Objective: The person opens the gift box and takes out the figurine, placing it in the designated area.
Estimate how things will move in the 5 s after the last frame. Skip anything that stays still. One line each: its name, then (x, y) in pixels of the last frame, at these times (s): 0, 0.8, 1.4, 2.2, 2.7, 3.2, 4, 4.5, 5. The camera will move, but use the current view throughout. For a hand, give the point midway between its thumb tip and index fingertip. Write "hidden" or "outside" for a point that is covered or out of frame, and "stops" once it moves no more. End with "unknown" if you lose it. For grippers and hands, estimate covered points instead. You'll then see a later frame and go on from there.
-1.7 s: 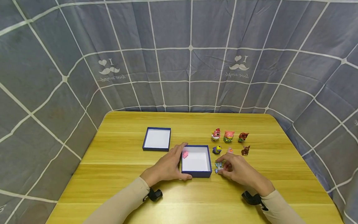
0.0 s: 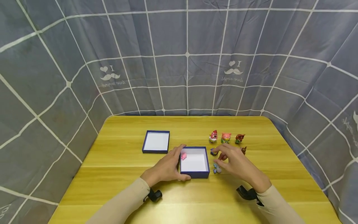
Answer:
small pink figurine: (184, 156) (184, 156) (184, 156) (187, 161) (188, 164) (187, 162) (189, 159) (190, 159) (193, 157)
right hand: (211, 158) (194, 152) (184, 157) (185, 163) (185, 166) (183, 164) (185, 162) (186, 162) (189, 160)

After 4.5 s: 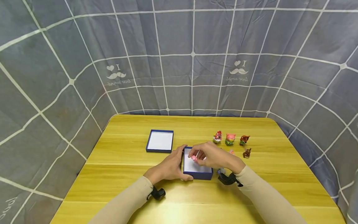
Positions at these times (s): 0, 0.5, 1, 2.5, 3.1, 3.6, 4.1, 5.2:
small pink figurine: (194, 158) (197, 157) (200, 157) (214, 156) (226, 160) (233, 162) (235, 165) (235, 166)
right hand: (191, 161) (194, 159) (196, 159) (211, 158) (223, 161) (230, 164) (231, 166) (231, 167)

